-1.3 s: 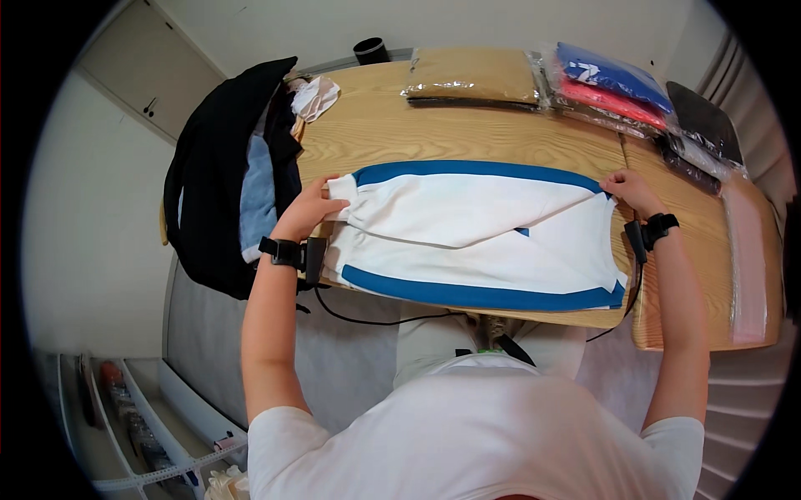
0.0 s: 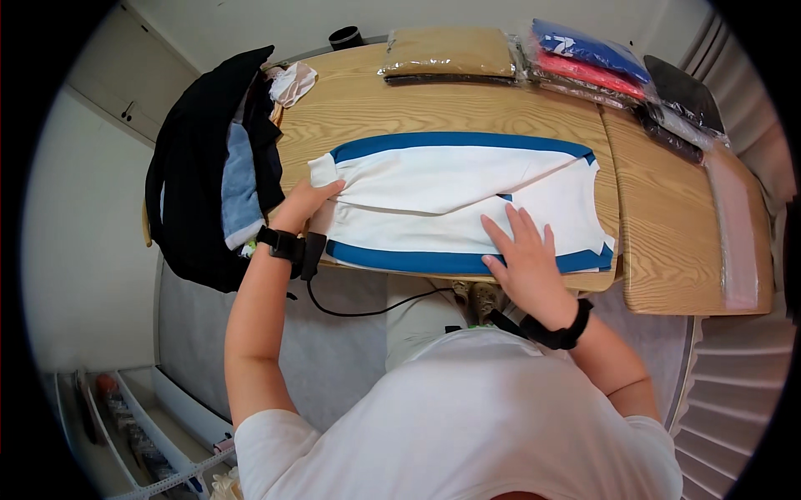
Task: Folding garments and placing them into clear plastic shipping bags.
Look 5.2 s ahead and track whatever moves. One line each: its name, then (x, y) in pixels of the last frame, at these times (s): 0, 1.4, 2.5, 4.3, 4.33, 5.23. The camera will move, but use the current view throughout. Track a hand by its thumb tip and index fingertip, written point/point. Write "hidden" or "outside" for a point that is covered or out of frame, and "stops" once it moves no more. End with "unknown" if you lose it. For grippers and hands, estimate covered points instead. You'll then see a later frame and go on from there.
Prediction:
white sweatshirt with blue stripes: (461, 203) (437, 215) (441, 219) (498, 209) (498, 209) (493, 225)
left hand: (344, 183)/(328, 198) (347, 229)/(342, 220) (324, 244)/(354, 241) (389, 208)/(394, 204) (387, 211)/(391, 209) (419, 273)/(416, 236)
right hand: (492, 255)/(488, 221) (441, 250)/(435, 210) (454, 256)/(446, 218) (494, 207)/(491, 192) (495, 206)/(493, 192) (529, 291)/(507, 258)

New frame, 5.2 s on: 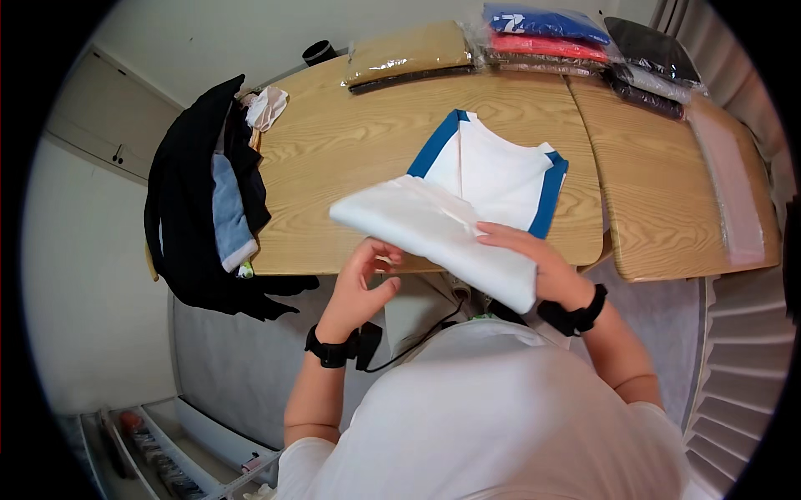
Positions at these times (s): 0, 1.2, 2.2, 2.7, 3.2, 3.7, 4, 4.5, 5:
white sweatshirt with blue stripes: (463, 212) (498, 188) stops
clear plastic shipping bag: hidden hidden hidden hidden hidden hidden (732, 183) (702, 152) (471, 164)
left hand: (396, 269)/(389, 235) (432, 174)/(433, 180) (390, 223)/(415, 209) (462, 257)/(473, 212) (450, 261)/(456, 225) (448, 261)/(452, 223) (448, 260)/(453, 222) (452, 264)/(455, 225) (419, 243)/(429, 232)
right hand: (511, 274)/(480, 243) (562, 183)/(552, 192) (599, 203)/(588, 198) (538, 255)/(528, 208) (710, 182)/(712, 182) (726, 199)/(724, 200) (738, 199)/(737, 204) (663, 131)/(661, 131) (426, 244)/(430, 238)

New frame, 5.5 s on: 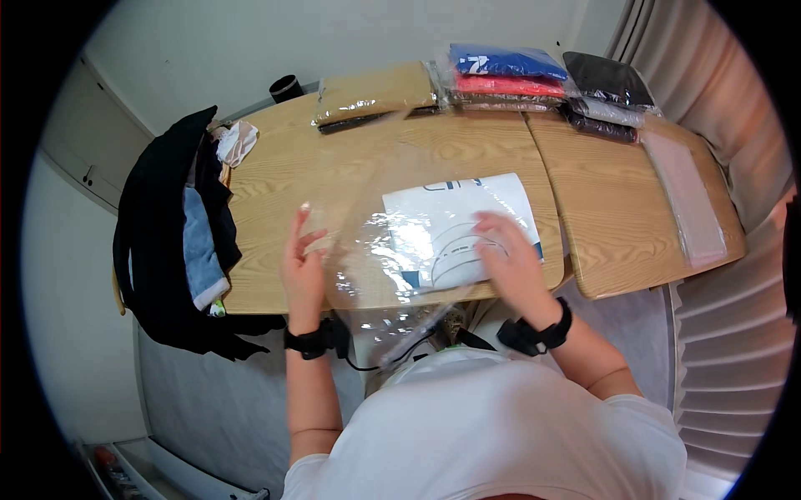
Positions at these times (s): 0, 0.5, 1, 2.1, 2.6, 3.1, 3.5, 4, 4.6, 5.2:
white sweatshirt with blue stripes: (461, 232) (464, 235) (497, 217) (531, 207) (531, 218) (438, 269) (412, 295) (410, 270) (404, 248) (383, 249)
clear plastic shipping bag: (394, 244) (331, 229) (335, 228) (325, 243) (319, 231) (316, 236) (318, 225) (309, 225) (311, 227) (325, 232)
left hand: (317, 254)/(304, 211) (273, 257)/(258, 224) (270, 255)/(257, 230) (257, 261)/(235, 238) (359, 314)/(349, 283) (318, 302)/(318, 254) (325, 297)/(323, 249) (328, 301)/(329, 254) (336, 302)/(340, 253) (433, 328)/(420, 296)
right hand: (477, 250)/(478, 233) (509, 224)/(508, 214) (578, 204)/(556, 204) (555, 219)/(547, 206) (572, 231)/(546, 212) (484, 259)/(450, 256) (440, 275)/(414, 282) (439, 250)/(413, 256) (417, 241)/(406, 236) (409, 240)/(395, 239)

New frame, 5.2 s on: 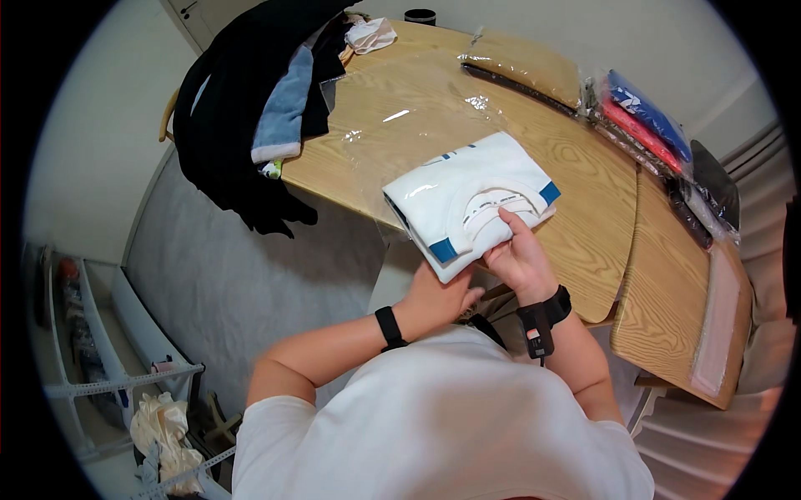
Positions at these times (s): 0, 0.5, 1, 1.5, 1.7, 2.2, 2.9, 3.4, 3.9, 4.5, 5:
white sweatshirt with blue stripes: (471, 203) (439, 159) (422, 124) (410, 100) (406, 100) (406, 100) (478, 158) (522, 194) (545, 178) (568, 160) (528, 230)
clear plastic shipping bag: (425, 156) (430, 149) (429, 138) (420, 145) (413, 149) (427, 149) (478, 224) (502, 256) (534, 233) (592, 133) (536, 231)
left hand: (477, 298)/(483, 264) (471, 273)/(462, 226) (465, 253)/(444, 209) (455, 282)/(441, 236) (446, 283)/(439, 244) (348, 153)/(350, 177) (406, 212)/(396, 227) (403, 220)/(418, 194) (439, 141)/(460, 144) (463, 69)/(484, 96) (448, 213)/(451, 234)
right hand: (502, 208)/(486, 200) (461, 163)/(447, 160) (440, 124)/(428, 122) (420, 104)/(412, 101) (414, 115)/(400, 119) (514, 134)/(513, 141) (570, 265)/(565, 271) (584, 299)/(595, 276) (639, 228)/(623, 217) (676, 204)/(655, 204) (602, 287)/(583, 294)

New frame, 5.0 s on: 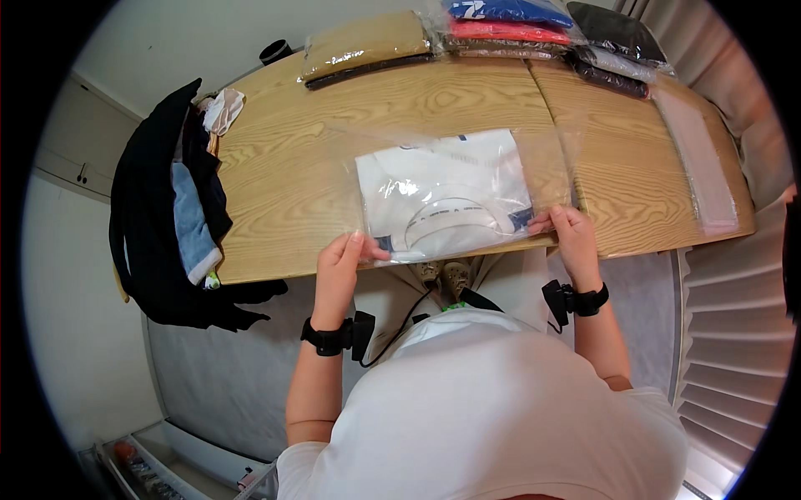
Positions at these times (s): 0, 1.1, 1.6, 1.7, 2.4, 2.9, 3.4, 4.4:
left hand: (357, 232)/(374, 247) (332, 222)/(338, 221) (442, 241)/(433, 176) (446, 246)/(436, 180) (447, 249)/(439, 185) (435, 240)/(441, 185) (431, 246)/(433, 193) (379, 262)/(381, 229)
right hand: (551, 204)/(537, 221) (444, 221)/(445, 187) (448, 221)/(445, 173) (451, 227)/(447, 178) (450, 229)/(447, 182) (455, 225)/(451, 187) (456, 222)/(444, 189) (528, 238)/(525, 207)

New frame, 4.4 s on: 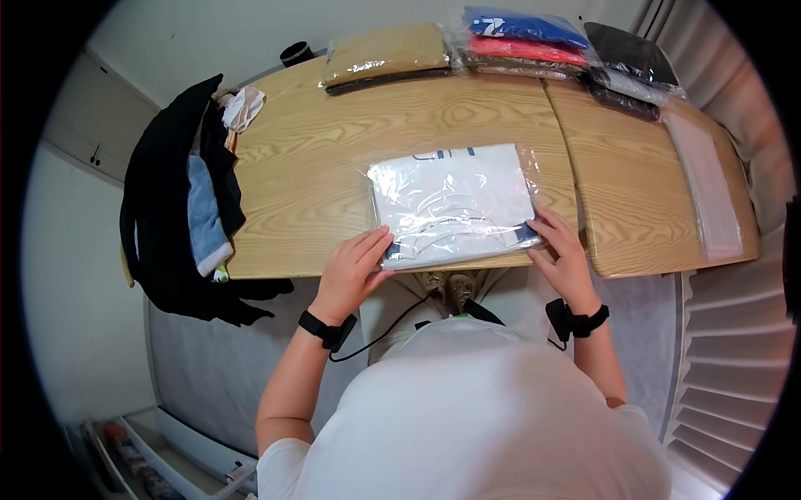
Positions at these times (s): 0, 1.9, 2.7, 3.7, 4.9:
white sweatshirt with blue stripes: (452, 205) (440, 209) (440, 209) (442, 229) (522, 18)
clear plastic shipping bag: (454, 205) (441, 213) (441, 213) (442, 229) (522, 18)
left hand: (386, 268)/(391, 237) (419, 250)/(427, 206) (414, 272)/(414, 210) (413, 301)/(423, 278) (339, 236)/(331, 224)
right hand: (532, 254)/(531, 224) (470, 240)/(457, 205) (475, 254)/(467, 216) (479, 238)/(461, 239) (544, 23)/(539, 25)

